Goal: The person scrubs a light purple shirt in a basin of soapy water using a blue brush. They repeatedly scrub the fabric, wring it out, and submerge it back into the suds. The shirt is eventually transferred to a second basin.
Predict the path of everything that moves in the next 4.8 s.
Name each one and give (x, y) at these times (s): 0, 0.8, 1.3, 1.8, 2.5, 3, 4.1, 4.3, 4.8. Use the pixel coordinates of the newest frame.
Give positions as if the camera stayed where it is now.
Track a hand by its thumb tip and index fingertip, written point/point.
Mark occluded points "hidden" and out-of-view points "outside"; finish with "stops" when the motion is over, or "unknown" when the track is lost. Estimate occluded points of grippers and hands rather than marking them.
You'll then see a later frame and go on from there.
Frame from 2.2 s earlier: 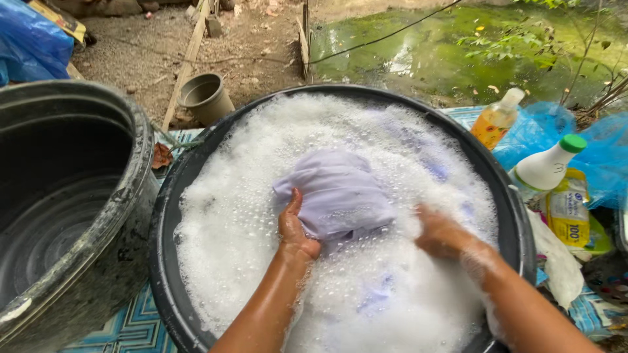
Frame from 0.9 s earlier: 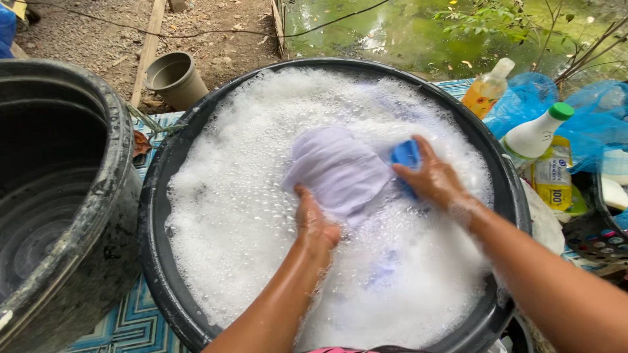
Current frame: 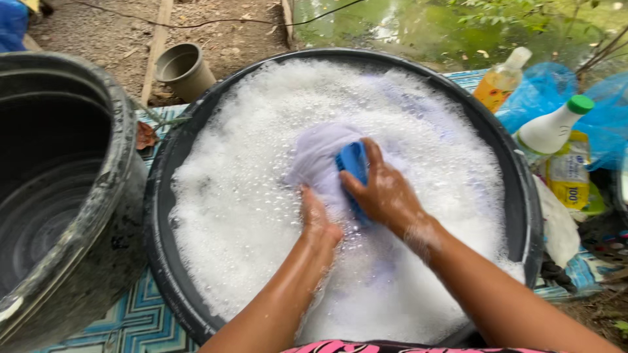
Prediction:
pale lavender shirt: (324, 162) (318, 180) (342, 125) (329, 202) (356, 178) (343, 209) outside stops
blue scrub brush: (354, 176) (385, 167) (385, 192) stops
left hand: (295, 174)/(327, 168) (269, 160)/(304, 151) (288, 127)/(316, 107) (351, 181)/(376, 184) (330, 180)/(334, 161) (327, 181)/(351, 188) (299, 220)/(307, 221) (324, 240)/(317, 232) (306, 253)/(307, 246)
right hand: (343, 176)/(367, 138) (372, 158)/(389, 128) (394, 95)/(351, 98) (350, 160)/(328, 171) (412, 121)/(379, 106) (383, 145)/(380, 172) (266, 195)/(273, 184) (332, 229)/(341, 201) (368, 237)/(370, 240)

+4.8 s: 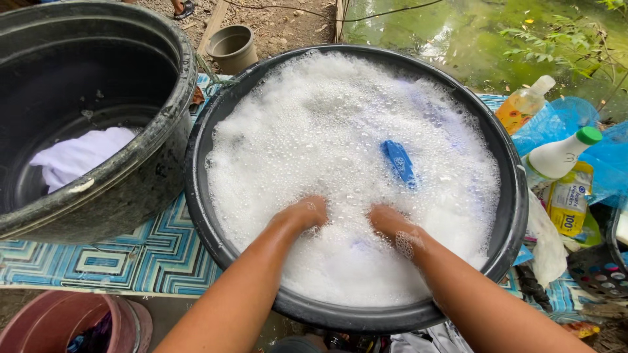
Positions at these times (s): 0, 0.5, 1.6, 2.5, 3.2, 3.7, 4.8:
blue scrub brush: (398, 163) (388, 144) (378, 158) (299, 127) (464, 146) (430, 150) (430, 150)
light purple shirt with logo: hidden hidden (408, 145) (366, 156) (339, 163) (359, 166) (373, 191)
left hand: (319, 209)/(320, 207) (320, 195)/(330, 191) (339, 184)/(331, 170) (331, 148)/(346, 158) (306, 128)/(290, 119) (347, 214)/(338, 215) (336, 209)/(339, 205)
right hand: (373, 220)/(374, 223) (375, 167)/(375, 159) (392, 157)/(389, 178) (311, 149)/(303, 157) (462, 158)/(463, 157) (392, 211)/(388, 173) (398, 167)/(399, 167)

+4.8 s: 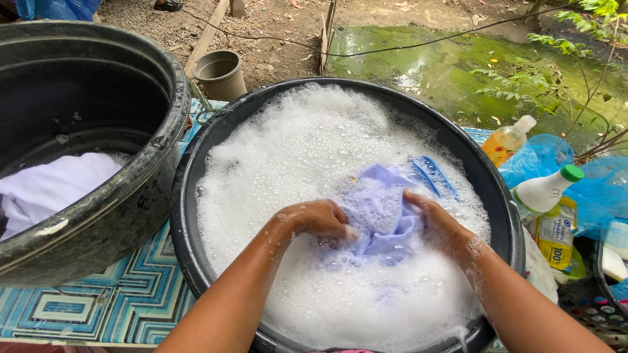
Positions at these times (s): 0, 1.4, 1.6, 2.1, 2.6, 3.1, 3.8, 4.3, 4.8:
light purple shirt with logo: (378, 216) (366, 241) (368, 242) (327, 207) (342, 217) (333, 214) (330, 216) (342, 168) (334, 177)
left hand: (343, 236)/(344, 230) (361, 230)/(352, 215) (359, 230)/(360, 225) (275, 140)/(287, 140) (313, 197)/(310, 192) (303, 172)/(307, 170) (314, 180)/(306, 167) (267, 160)/(264, 141) (281, 186)/(280, 160)
right hand: (405, 193)/(401, 191) (374, 205)/(369, 190) (373, 211)/(361, 203) (365, 210)/(392, 174) (367, 214)/(385, 188) (361, 222)/(362, 207) (351, 197)/(346, 199) (446, 88)/(444, 83) (343, 252)/(330, 217)

